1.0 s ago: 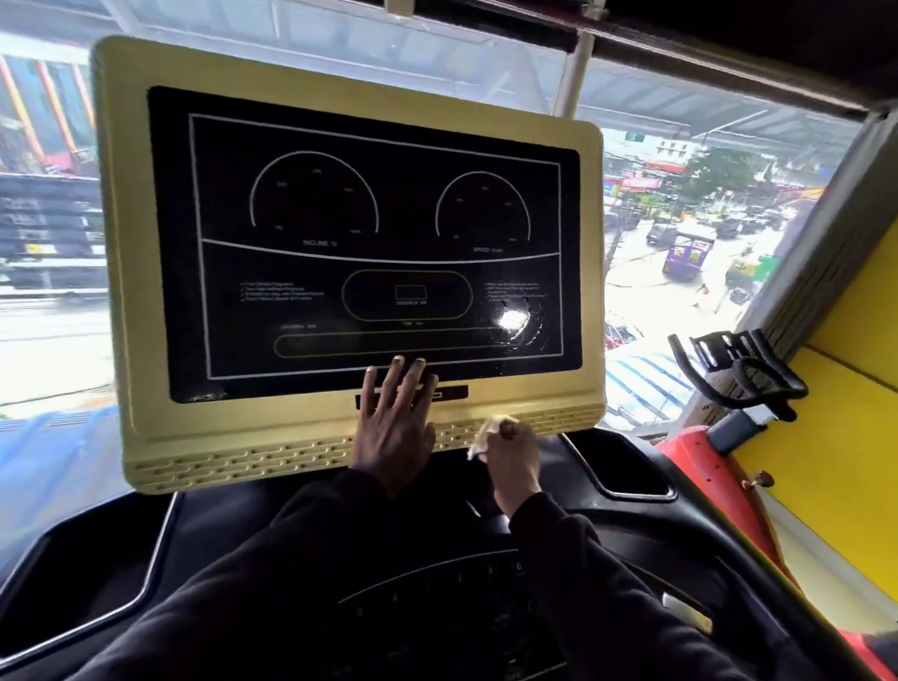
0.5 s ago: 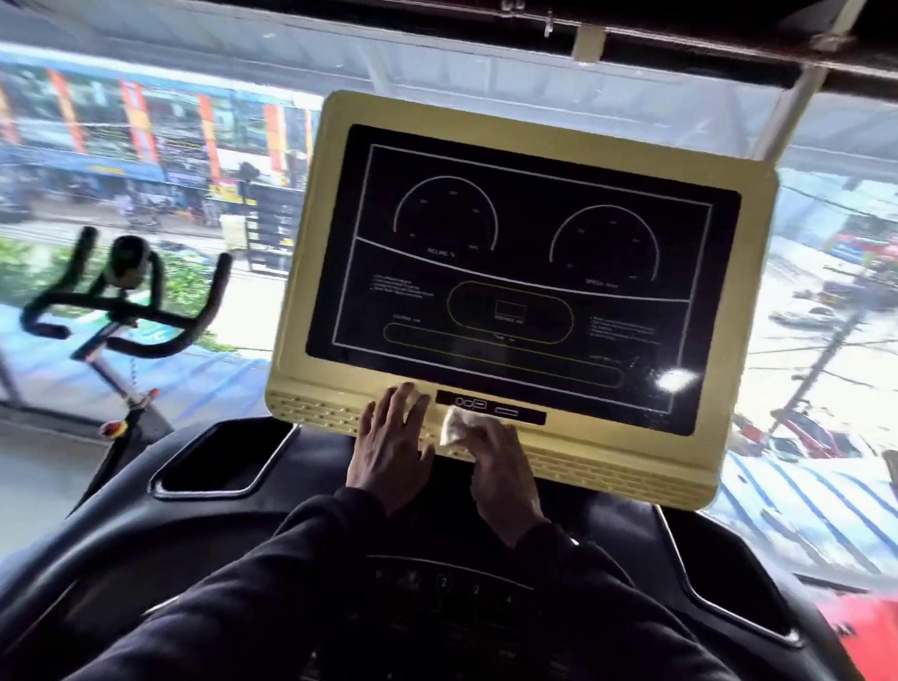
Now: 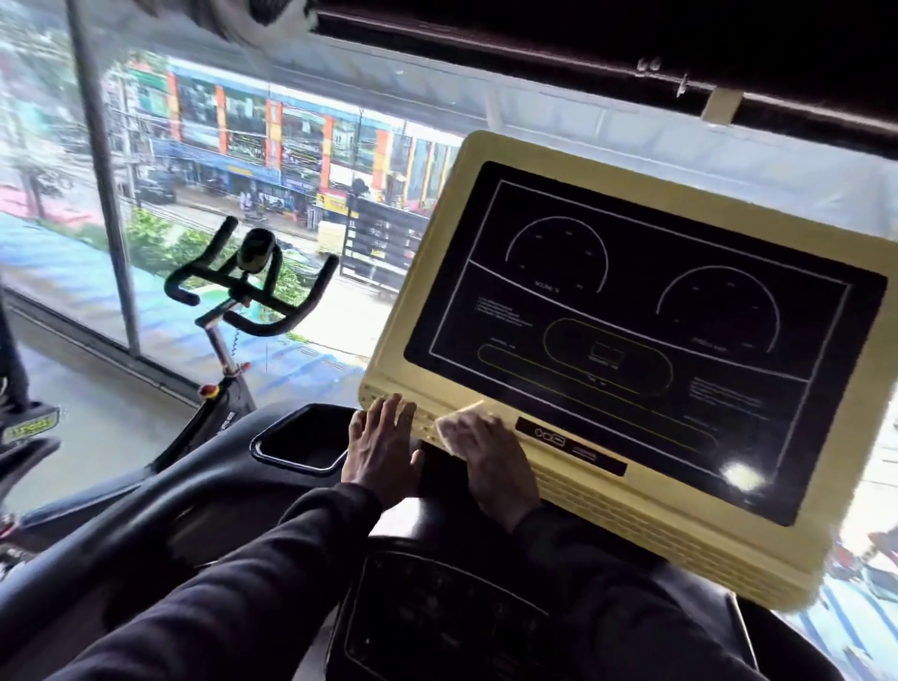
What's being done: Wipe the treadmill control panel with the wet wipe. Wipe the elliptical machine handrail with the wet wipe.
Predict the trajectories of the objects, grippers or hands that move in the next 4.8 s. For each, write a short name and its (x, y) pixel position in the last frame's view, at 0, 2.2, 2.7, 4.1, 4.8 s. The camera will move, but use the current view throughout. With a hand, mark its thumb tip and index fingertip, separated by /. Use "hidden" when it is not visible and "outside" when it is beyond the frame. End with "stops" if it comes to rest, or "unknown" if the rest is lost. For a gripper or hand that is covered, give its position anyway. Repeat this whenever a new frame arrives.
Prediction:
white wet wipe: (457, 424) outside hidden hidden hidden
right hand: (463, 451)/(446, 426) outside unknown

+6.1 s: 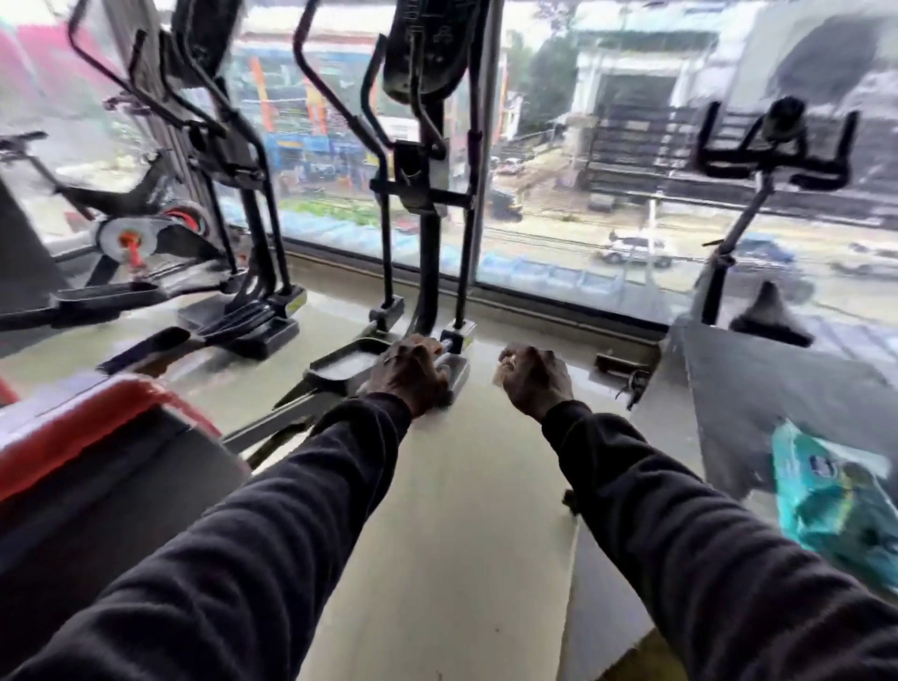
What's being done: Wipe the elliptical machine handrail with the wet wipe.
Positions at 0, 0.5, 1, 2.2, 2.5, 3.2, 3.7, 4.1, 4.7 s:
white wet wipe: (502, 372) (607, 264) (643, 188) (717, 126) (729, 110) (710, 115) (712, 108) (714, 108) (728, 107)
left hand: (443, 367)/(439, 357) (577, 248)/(577, 241) (614, 182)/(615, 177) (708, 141)/(702, 137) (715, 142)/(709, 137) stops
right hand: (508, 365)/(502, 367) (618, 247)/(614, 251) (646, 184)/(647, 186) (722, 123)/(726, 123) (729, 111)/(734, 105) (712, 114)/(710, 116) (711, 114)/(711, 116) (709, 121)/(709, 120) (727, 105)/(726, 106)

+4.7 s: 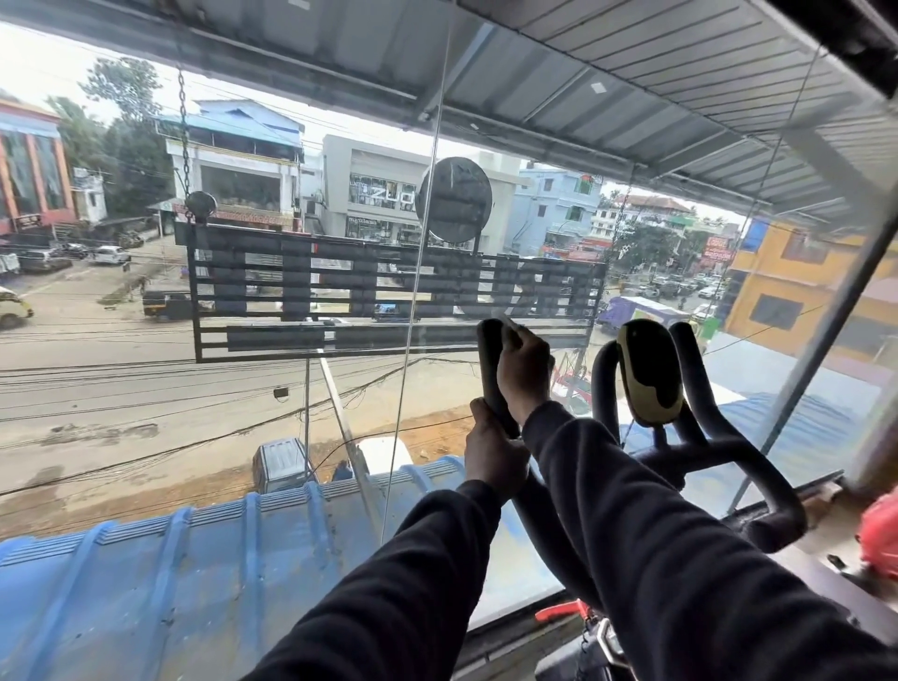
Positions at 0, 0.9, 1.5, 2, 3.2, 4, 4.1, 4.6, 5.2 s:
white wet wipe: (507, 334) (486, 356) (502, 401) (508, 398) (514, 469) (557, 462) (551, 465) (598, 466) (584, 482)
left hand: (521, 436)/(500, 420) (522, 436)/(500, 418) (500, 347)/(487, 314) (506, 349)/(494, 314) (514, 426)/(505, 429) (538, 440)/(514, 436) (539, 441)/(512, 438) (552, 444)/(515, 446) (555, 443)/(515, 446)
right hand: (506, 332)/(496, 327) (501, 375)/(487, 354) (508, 413)/(504, 396) (505, 423)/(515, 391) (515, 475)/(524, 462) (550, 456)/(556, 472) (543, 461)/(549, 475) (599, 482)/(587, 471) (590, 495)/(581, 473)

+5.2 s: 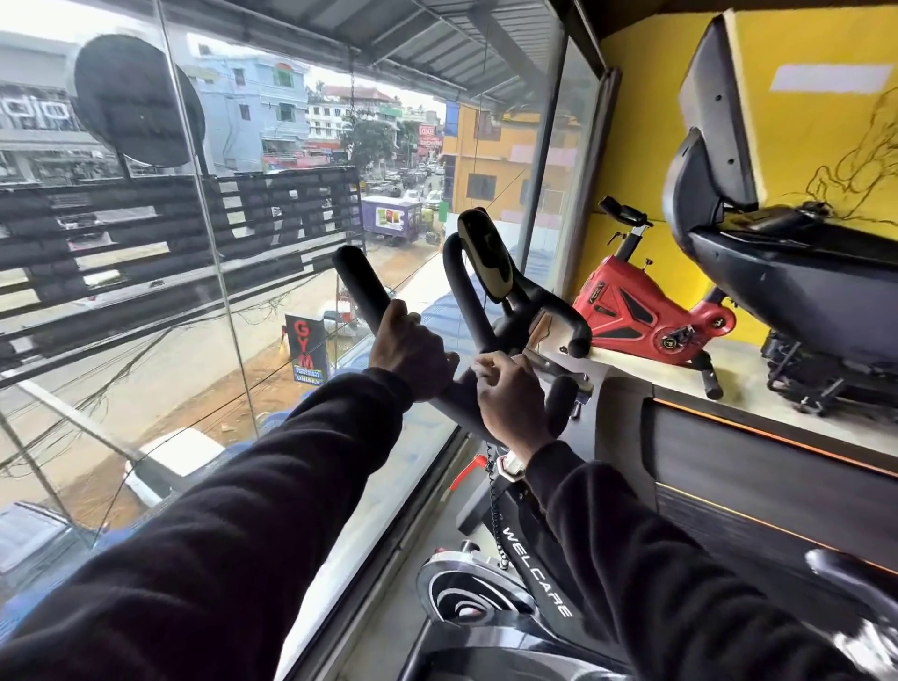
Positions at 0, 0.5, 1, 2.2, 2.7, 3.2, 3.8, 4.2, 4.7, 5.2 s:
white wet wipe: (481, 365) (468, 394) hidden (534, 407) (544, 394) (561, 372) hidden hidden hidden (554, 433)
left hand: (453, 344)/(415, 363) (453, 371)/(429, 386) (472, 382)/(448, 386) (505, 396)/(470, 374) (513, 398)/(486, 349) (530, 397)/(489, 343) (524, 392)/(486, 339) (521, 380)/(486, 348) (507, 390)/(488, 357) (494, 389)/(491, 369)
right hand: (491, 373)/(476, 359) (473, 419)/(459, 379) (501, 447)/(478, 418) (534, 410)/(527, 416) (539, 405)/(527, 413) (556, 391)/(546, 387) (553, 392)/(555, 397) (551, 408)/(553, 420) (551, 425)/(538, 434) (545, 427)/(535, 440)

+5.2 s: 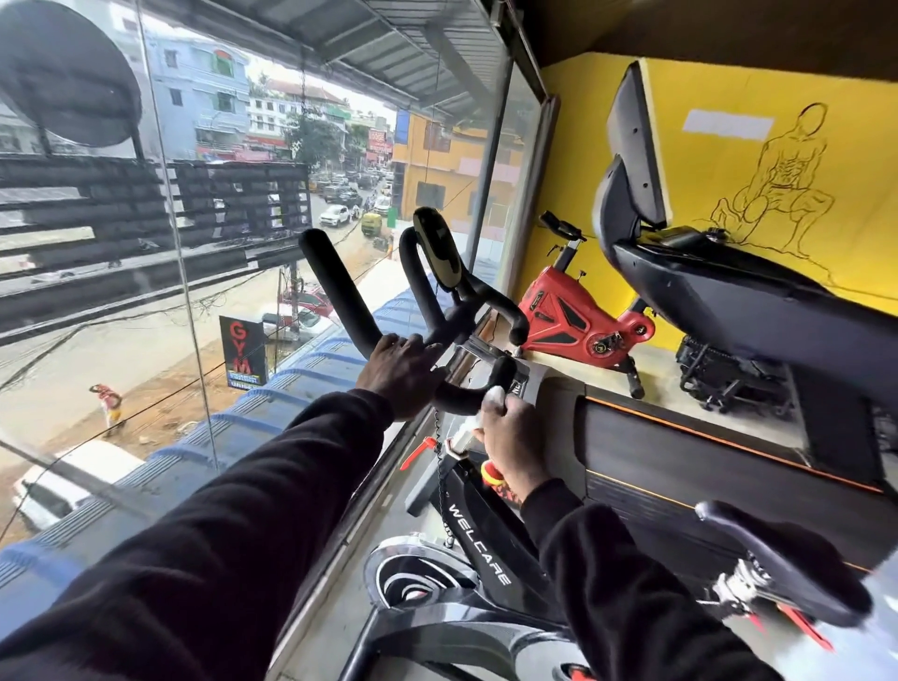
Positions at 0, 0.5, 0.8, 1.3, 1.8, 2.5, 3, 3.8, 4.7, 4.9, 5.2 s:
white wet wipe: (494, 399) (447, 417) (449, 417) (445, 416) hidden hidden hidden (456, 290) (417, 284) stops
left hand: (444, 362)/(441, 347) (401, 360)/(397, 346) (399, 363)/(399, 344) (392, 364)/(402, 341) (405, 377)/(410, 345) unknown
right hand: (487, 394)/(478, 405) (466, 424)/(448, 410) (458, 417)/(449, 412) (450, 420)/(443, 415) (437, 372)/(437, 378) unknown

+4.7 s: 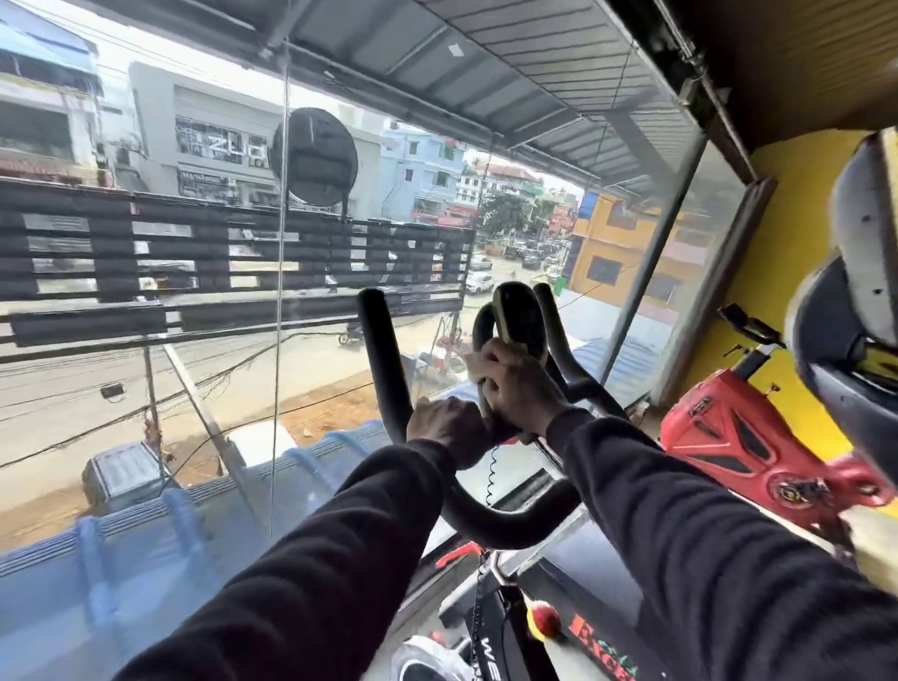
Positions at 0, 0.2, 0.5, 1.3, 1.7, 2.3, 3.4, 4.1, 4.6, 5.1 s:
white wet wipe: (474, 365) (467, 366) (470, 362) (478, 350) hidden hidden hidden hidden (566, 358) (548, 353)
left hand: (497, 418)/(462, 429) (502, 423)/(463, 440) (498, 421)/(459, 437) (485, 412)/(457, 425) (497, 422)/(464, 436) (496, 419)/(463, 436) (506, 420)/(501, 394) (530, 416)/(526, 401) (547, 417)/(549, 389) (549, 412)/(543, 396)
right hand: (489, 377)/(476, 377) (489, 374)/(475, 376) (484, 375)/(482, 381) (476, 385)/(468, 384) (499, 425)/(493, 422) (517, 422)/(504, 418) (530, 411)/(529, 407) (558, 399)/(543, 396) (571, 362)/(560, 351) (547, 357)/(542, 348)

